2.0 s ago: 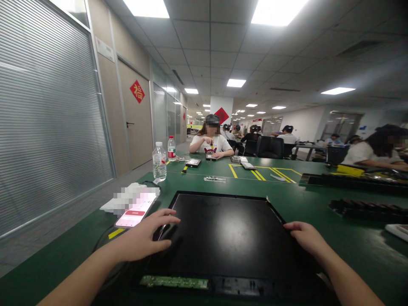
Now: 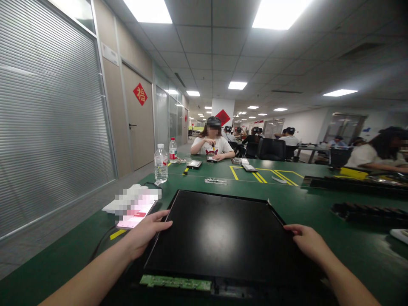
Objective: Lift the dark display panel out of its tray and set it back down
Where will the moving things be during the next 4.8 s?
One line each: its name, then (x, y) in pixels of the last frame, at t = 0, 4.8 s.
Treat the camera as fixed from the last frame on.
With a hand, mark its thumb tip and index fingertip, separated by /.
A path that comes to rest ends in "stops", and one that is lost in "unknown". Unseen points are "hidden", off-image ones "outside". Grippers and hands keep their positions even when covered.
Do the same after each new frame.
left hand: (174, 221)/(175, 209) (168, 215)/(170, 207)

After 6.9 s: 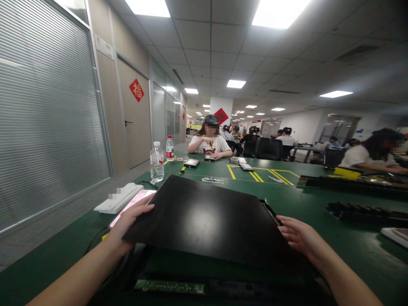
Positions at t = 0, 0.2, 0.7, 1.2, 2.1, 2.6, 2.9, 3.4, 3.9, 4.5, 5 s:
dark flat display panel: (211, 218) (209, 217) (210, 218) (215, 223) (219, 230) (219, 231) (219, 232) stops
left hand: (155, 204)/(160, 192) (155, 202)/(161, 191) (156, 206)/(161, 194) (164, 214)/(164, 201) (170, 219)/(169, 208) (173, 219)/(170, 208) (172, 219)/(170, 208) (171, 222)/(170, 209) (170, 222)/(169, 209) (170, 221)/(172, 208) (167, 226)/(168, 213)
right hand: (281, 223)/(277, 218) (280, 220)/(277, 216) (282, 221)/(279, 217) (289, 219)/(285, 220) (290, 220)/(287, 225) (290, 221)/(288, 226) (288, 223)/(287, 228) (287, 226)/(286, 230) stops

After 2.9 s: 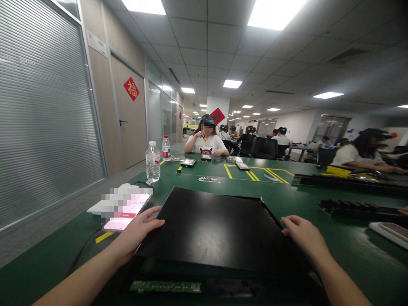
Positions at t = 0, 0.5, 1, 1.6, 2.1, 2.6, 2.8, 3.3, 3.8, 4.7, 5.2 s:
left hand: (169, 217)/(166, 207) (167, 220)/(166, 208) (167, 220)/(166, 208) (167, 219)/(169, 206) (164, 224)/(165, 212) (161, 233)/(163, 220) (161, 233)/(162, 219) (161, 236)/(166, 218) (156, 230)/(162, 218) (152, 230)/(145, 240) (150, 227)/(150, 234)
right hand: (283, 218)/(282, 224) (282, 221)/(281, 226) (282, 223)/(281, 227) (284, 224)/(282, 228) (283, 224)/(281, 227) (283, 224)/(281, 228) (284, 225)/(281, 228) (281, 224)/(280, 228) (282, 224)/(280, 228) (285, 233)/(282, 229) (288, 235)/(284, 229)

